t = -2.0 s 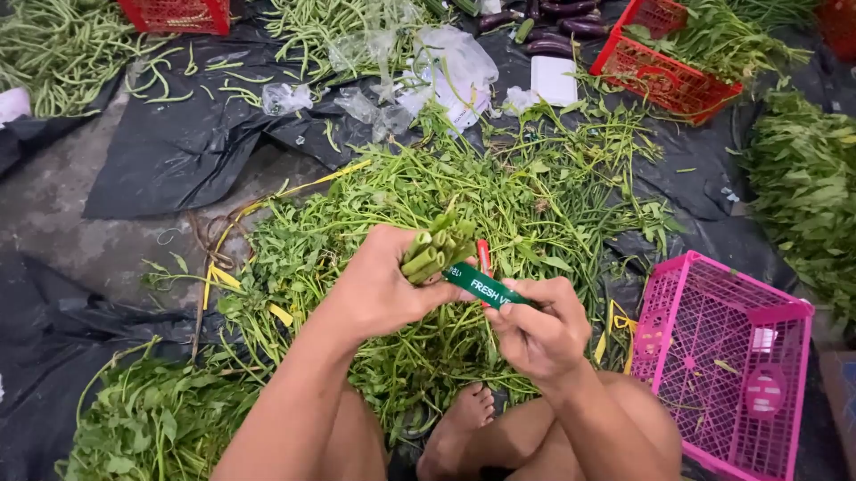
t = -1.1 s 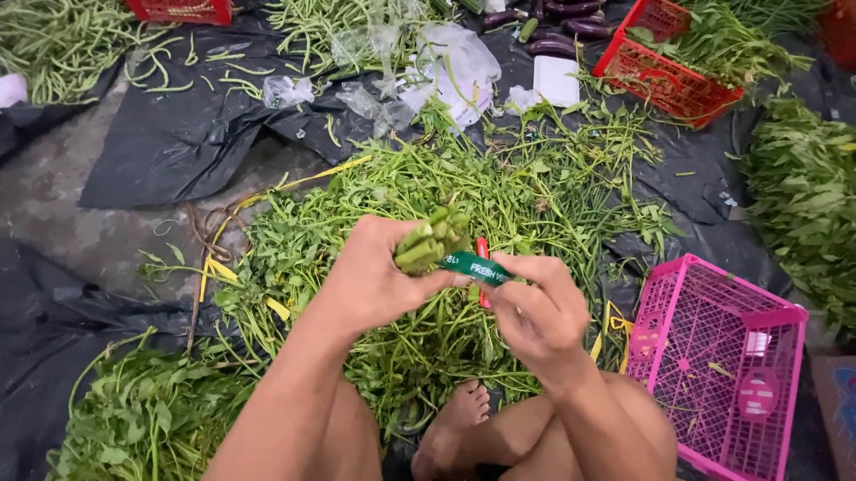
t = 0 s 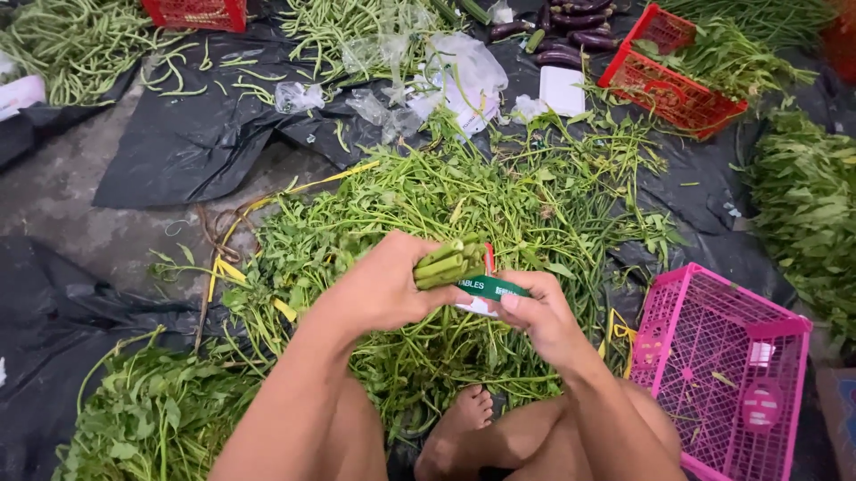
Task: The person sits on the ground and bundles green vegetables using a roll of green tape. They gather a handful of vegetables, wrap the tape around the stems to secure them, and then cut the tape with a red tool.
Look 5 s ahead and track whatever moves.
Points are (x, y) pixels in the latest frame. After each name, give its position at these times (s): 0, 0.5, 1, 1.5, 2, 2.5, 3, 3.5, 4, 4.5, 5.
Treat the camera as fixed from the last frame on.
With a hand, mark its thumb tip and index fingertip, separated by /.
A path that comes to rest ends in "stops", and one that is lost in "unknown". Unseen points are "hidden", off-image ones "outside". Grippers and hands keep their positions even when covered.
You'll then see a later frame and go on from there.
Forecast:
bunch of green vegetable stems: (444, 265) (446, 244) (463, 236) (501, 271) (474, 254) (494, 250) (480, 237) (475, 236) (462, 228) (449, 233) (461, 235)
roll of green printed tape: (491, 291) (495, 253) (496, 239) (528, 245) (531, 254) (526, 245) (518, 241) (554, 230) (542, 240) (516, 258) (537, 259)
left hand: (455, 297)/(453, 290) (482, 248)/(465, 265) (491, 251)/(484, 258) (505, 294)/(511, 297) (498, 261)/(501, 252) (520, 260)/(507, 245) (525, 253)/(509, 253) (505, 245)/(506, 235) (498, 236)/(495, 227) (484, 210)/(481, 211) (504, 219)/(484, 249)
right hand: (504, 298)/(489, 315) (503, 282)/(479, 278) (499, 282)/(505, 260) (531, 264)/(512, 256) (532, 265)/(526, 272) (535, 280)/(518, 274) (544, 262)/(537, 232) (549, 252)/(529, 249) (550, 267)/(543, 278) (516, 296)/(518, 304) (568, 300)/(538, 309)

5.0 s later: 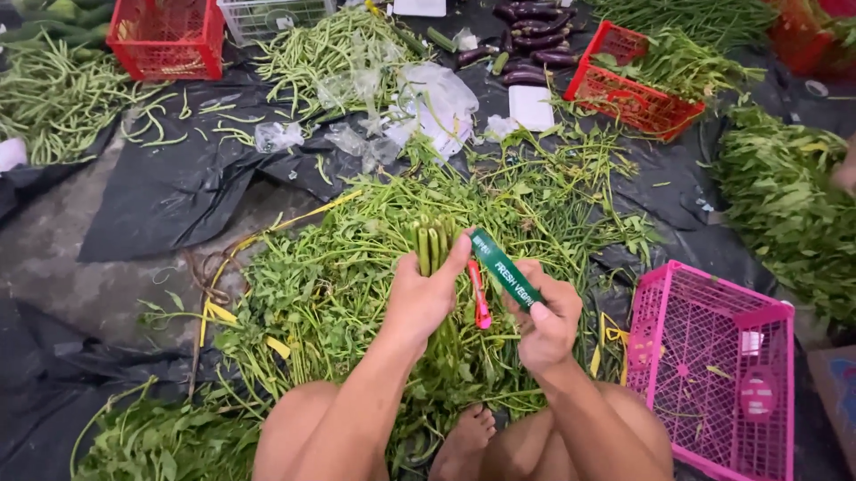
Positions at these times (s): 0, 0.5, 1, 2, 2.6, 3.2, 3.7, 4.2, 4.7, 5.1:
bunch of green vegetable stems: (433, 254) (444, 256) (445, 257) (437, 286) (452, 294) (443, 293) (438, 292) (435, 293) (426, 284) (423, 280)
roll of green printed tape: (504, 270) (509, 274) (519, 273) (497, 303) (495, 307) (484, 308) (480, 306) (478, 306) (471, 303) (467, 313)
left hand: (471, 234)/(457, 265) (493, 242)/(475, 268) (509, 256)/(484, 239) (477, 314)/(469, 298) (460, 318)/(470, 302) (450, 314)/(455, 306) (448, 312)/(448, 302) (448, 311)/(446, 299) (438, 307)/(448, 283) (436, 310)/(447, 288)
right hand: (535, 306)/(512, 317) (517, 305)/(494, 310) (527, 310)/(509, 308) (528, 319)/(501, 312) (501, 309)/(484, 321) (495, 304)/(475, 323) (500, 306)/(470, 318) (496, 304)/(467, 316) (495, 306)/(464, 317) (486, 319)/(462, 324)

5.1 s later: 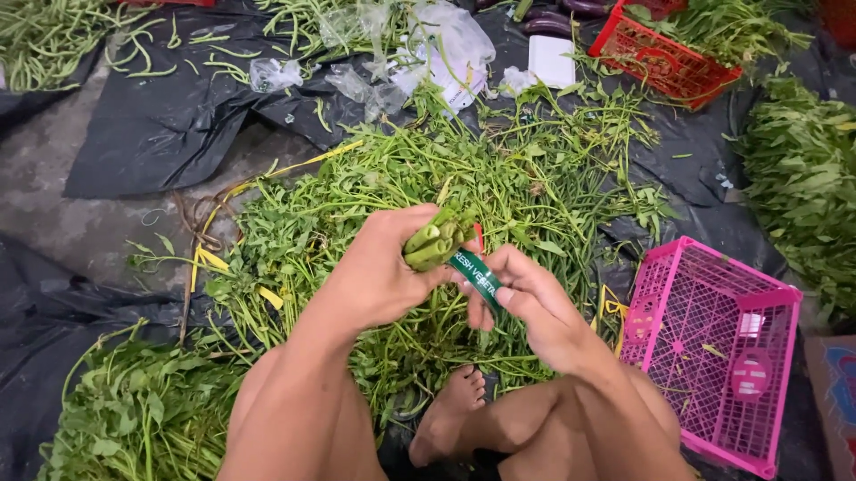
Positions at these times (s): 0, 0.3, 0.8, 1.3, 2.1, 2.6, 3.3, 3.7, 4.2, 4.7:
bunch of green vegetable stems: (435, 242) (431, 244) (430, 248) (428, 244) (428, 248) (434, 250) (443, 249) (433, 246) (435, 263) (435, 270)
roll of green printed tape: (479, 281) (478, 286) (470, 286) (467, 287) (465, 292) (469, 293) (471, 284) (463, 282) (446, 297) (451, 301)
left hand: (446, 276)/(460, 252) (452, 284)/(467, 262) (433, 280)/(456, 249) (435, 284)/(453, 259) (444, 300)/(450, 276) (432, 293)/(449, 271) (442, 279)/(454, 256) (427, 277)/(449, 237) (405, 284)/(425, 271) (408, 284)/(452, 259)
right hand: (500, 288)/(472, 292) (505, 292)/(468, 302) (489, 296)/(474, 321) (487, 301)/(469, 319) (490, 305)/(450, 309) (493, 308)/(466, 321) (487, 301)/(464, 309) (479, 300)/(452, 304) (460, 320)/(439, 320) (460, 314)/(450, 329)

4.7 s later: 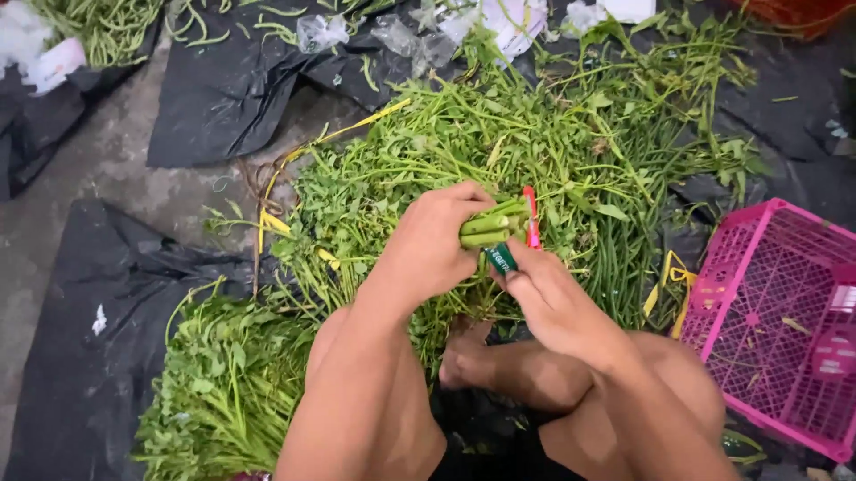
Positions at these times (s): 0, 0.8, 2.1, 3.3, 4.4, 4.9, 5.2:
bunch of green vegetable stems: (484, 226) (485, 222) (433, 143) (453, 237) (432, 217) (468, 227) (450, 212)
roll of green printed tape: (502, 261) (502, 255) (525, 221) (489, 257) (494, 252) (502, 260) (506, 254)
left hand: (454, 241)/(504, 213) (464, 249)/(503, 207) (462, 198)/(443, 163) (452, 263)/(475, 219) (461, 241)/(437, 241) (486, 256)/(459, 264) (474, 256)/(481, 247)
right hand: (511, 275)/(499, 290) (513, 262)/(500, 280) (573, 222)/(537, 247) (507, 246)/(487, 269) (519, 244)/(504, 264) (519, 254)/(510, 267) (538, 256)/(525, 262)

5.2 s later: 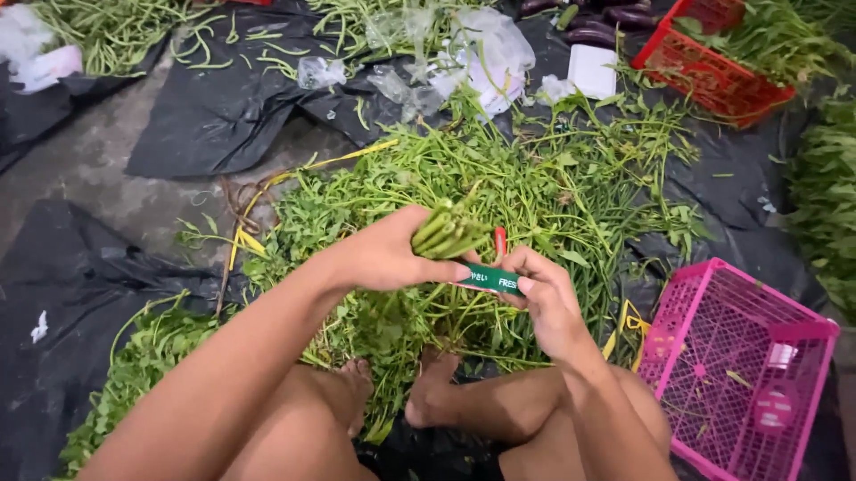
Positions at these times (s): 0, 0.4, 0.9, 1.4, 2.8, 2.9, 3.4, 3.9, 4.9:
bunch of green vegetable stems: (445, 234) (451, 243) (449, 239) (456, 238) (459, 198) (459, 199) (465, 213) (469, 227) (459, 221)
roll of green printed tape: (491, 279) (478, 292) (489, 292) (490, 291) (494, 226) (494, 228) (498, 245) (497, 255) (484, 253)
left hand: (463, 273)/(470, 267) (473, 278)/(464, 272) (461, 283)/(461, 273) (468, 290)/(466, 271) (479, 219)/(487, 182) (477, 216)/(485, 183) (473, 215)/(482, 214) (485, 220)/(477, 223) (470, 222)/(476, 209)
right hand: (519, 281)/(507, 289) (484, 289)/(478, 302) (503, 296)/(493, 307) (499, 301)/(487, 306) (507, 244)/(512, 211) (506, 248)/(513, 217) (514, 247)/(491, 270) (501, 259)/(487, 275) (502, 253)/(473, 269)

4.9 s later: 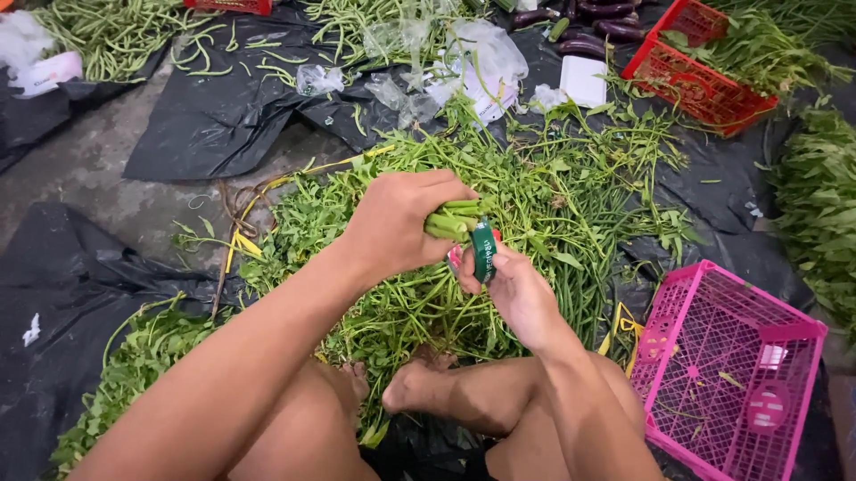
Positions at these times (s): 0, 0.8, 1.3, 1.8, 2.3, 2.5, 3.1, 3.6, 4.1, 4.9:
bunch of green vegetable stems: (452, 220) (440, 214) (439, 203) (441, 208) (438, 208) (438, 208) (437, 207) (432, 206) stops
roll of green printed tape: (477, 253) (463, 242) (461, 230) (458, 240) (455, 237) (455, 242) (455, 243) (452, 243) stops
left hand: (463, 221)/(469, 208) (446, 217)/(453, 212) (443, 217)/(439, 206) (437, 218)/(437, 207) (438, 214)/(446, 206) (439, 214)/(443, 206) (438, 211)/(446, 208) (432, 214)/(438, 210) (431, 215)/(433, 207) (431, 212)/(440, 201)
right hand: (494, 252)/(466, 269) (462, 260)/(455, 265) (469, 252)/(453, 252) (470, 254)/(451, 257) (459, 255)/(446, 256) (461, 245)/(447, 254) (469, 249)/(449, 255) (469, 251)/(444, 257) (468, 251)/(443, 258) (460, 251)/(441, 256)

